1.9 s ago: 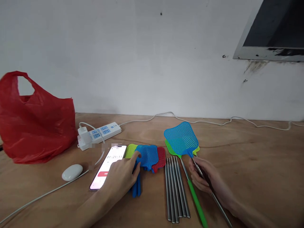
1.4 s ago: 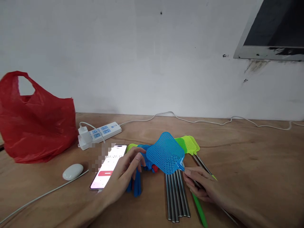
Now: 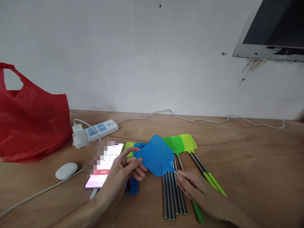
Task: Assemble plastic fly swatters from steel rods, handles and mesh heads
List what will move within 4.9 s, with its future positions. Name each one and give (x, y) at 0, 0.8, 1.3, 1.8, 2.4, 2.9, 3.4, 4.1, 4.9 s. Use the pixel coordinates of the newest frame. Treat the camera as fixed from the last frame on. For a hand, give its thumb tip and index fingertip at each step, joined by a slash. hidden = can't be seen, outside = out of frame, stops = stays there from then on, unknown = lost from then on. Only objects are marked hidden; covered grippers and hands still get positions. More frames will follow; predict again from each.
blue mesh swatter head: (156, 156) (153, 162) (144, 148) (149, 162) (153, 155) (149, 151) stops
steel rod: (203, 199) (200, 201) (197, 193) (205, 186) (208, 186) (208, 185) (191, 185) (187, 184) (185, 185)
left hand: (146, 158)/(141, 151) (149, 162)/(147, 150) (141, 149)/(138, 142) (137, 150)/(136, 144) (151, 175)/(154, 162) (148, 171)/(150, 159) (149, 174)/(155, 170) (150, 182)/(157, 180) (150, 182)/(156, 181)
right hand: (175, 178)/(184, 193) (174, 182)/(185, 197) (181, 174)/(185, 185) (186, 161)/(194, 179) (191, 153)/(194, 171) (196, 148)/(193, 160) (183, 155)/(182, 164) (180, 163)/(178, 157) (184, 167)/(190, 173)

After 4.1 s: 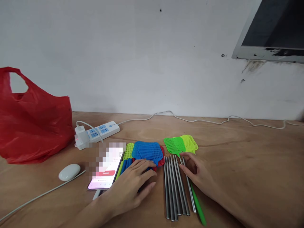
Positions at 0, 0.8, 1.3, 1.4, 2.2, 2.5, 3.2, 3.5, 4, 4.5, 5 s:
green mesh swatter head: (174, 146) (174, 146) (178, 145) (178, 145) (186, 130) (204, 132) (213, 139) (216, 139) (219, 146) (220, 146) (213, 132)
green plastic handle: (197, 203) (197, 203) (197, 202) (198, 203) (204, 188) (183, 187) (170, 170) (164, 173) (162, 175) (164, 175) (156, 174)
steel rod: (184, 167) (184, 167) (186, 167) (187, 167) (195, 153) (195, 158) (193, 156) (190, 158) (188, 161) (189, 160) (198, 173)
left hand: (152, 182)/(158, 181) (152, 182)/(158, 182) (153, 181)/(159, 178) (153, 181)/(159, 176) (154, 180)/(159, 174) (154, 180)/(159, 175) (155, 181)/(158, 180) (155, 181)/(155, 185) (155, 182)/(152, 187) (157, 180)/(150, 193) (150, 176)/(144, 189)
right hand: (181, 164)/(179, 158) (185, 168)/(192, 174) (188, 170)/(192, 175) (188, 170)/(192, 176) (191, 157)/(191, 159) (193, 152)/(185, 162) (196, 150)/(188, 149) (195, 152)/(188, 152) (194, 157)/(192, 155) (194, 157)/(194, 157) (202, 147)/(201, 152)

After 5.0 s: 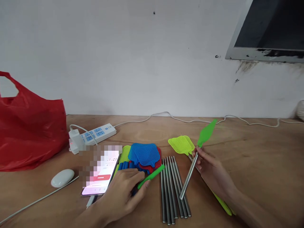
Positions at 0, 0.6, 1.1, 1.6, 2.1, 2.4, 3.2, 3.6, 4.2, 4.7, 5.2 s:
green mesh swatter head: (207, 133) (191, 135) (185, 138) (174, 143) (154, 179) (156, 182) (142, 157) (153, 177) (159, 161) (155, 163) (146, 159)
green plastic handle: (151, 177) (138, 193) (140, 195) (139, 191) stops
steel rod: (189, 175) (194, 188) (198, 191) (210, 191) (205, 203) (205, 203) (202, 187) (209, 189) (205, 189) (204, 194) (202, 191)
left hand: (146, 179)/(140, 193) (137, 192)/(133, 197) (148, 208)/(140, 197) (146, 201)/(145, 195) (138, 172)/(150, 161) (138, 172)/(143, 175) (140, 154)/(135, 164) (147, 166)/(140, 178) (144, 165)/(142, 157) (152, 183)/(154, 170) (140, 168)/(146, 164)
right hand: (197, 147)/(197, 152) (189, 152)/(189, 160) (187, 155)/(186, 162) (186, 156)/(182, 170) (176, 184)/(178, 208) (176, 189)/(177, 213) (177, 174)/(180, 186) (182, 163)/(180, 172) (181, 162)/(174, 166) (179, 167)/(168, 169) (183, 157)/(176, 168)

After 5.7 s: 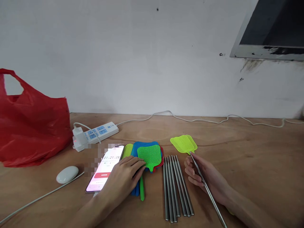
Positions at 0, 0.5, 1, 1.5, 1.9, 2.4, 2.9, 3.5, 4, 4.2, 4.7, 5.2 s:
steel rod: (208, 190) (182, 174) (173, 172) (175, 172) (170, 173) (175, 169) (174, 165) (171, 168) (169, 167) stops
left hand: (146, 166)/(147, 166) (146, 165)/(149, 164) (156, 182)/(154, 188) (158, 186)/(155, 186) (155, 186)/(152, 197) (156, 185)/(153, 198) (150, 181)/(147, 195) (153, 182)/(149, 195) (154, 181)/(149, 194) (154, 183)/(150, 196) (154, 182)/(151, 193) (154, 181)/(151, 192)
right hand: (189, 153)/(189, 166) (193, 152)/(188, 161) (182, 168)/(175, 168) (187, 161)/(185, 163) (186, 164)/(183, 165) (192, 157)/(192, 158) (197, 151)/(197, 152) (193, 153)/(187, 150) (194, 154)/(191, 156) (191, 158)/(188, 158) (191, 159)/(187, 159) (188, 157)/(187, 157)

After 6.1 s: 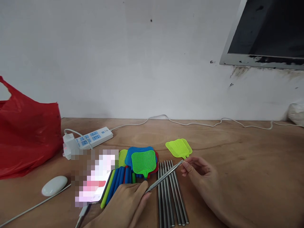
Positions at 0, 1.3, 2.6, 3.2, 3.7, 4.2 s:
steel rod: (163, 177) (161, 176) (190, 186) (180, 188) stops
left hand: (150, 192)/(147, 204) (148, 191)/(144, 202) (150, 200)/(150, 208) (149, 205)/(156, 207) (148, 203)/(154, 205) (148, 203)/(153, 207)
right hand: (183, 163)/(183, 165) (179, 164)/(180, 165) (184, 153)/(182, 157) (188, 162)/(187, 164) (188, 160)/(191, 166) (193, 161)/(193, 159)

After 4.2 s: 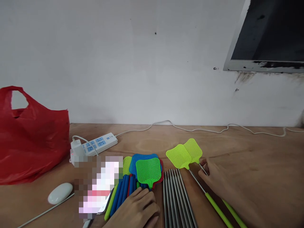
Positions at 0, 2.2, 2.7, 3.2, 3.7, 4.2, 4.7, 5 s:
lime-yellow fly swatter: (205, 172) (176, 192) (175, 193) (184, 182) (187, 180) (183, 178) (176, 189) (177, 195)
left hand: (153, 217)/(159, 221) (163, 219)/(156, 221) unknown
right hand: (200, 170)/(200, 168) (181, 187)/(177, 187) (178, 189)/(176, 188) (192, 174)/(191, 175) (200, 164)/(196, 169) (196, 165)/(196, 169) (185, 180)/(181, 185) (182, 186)/(176, 187)

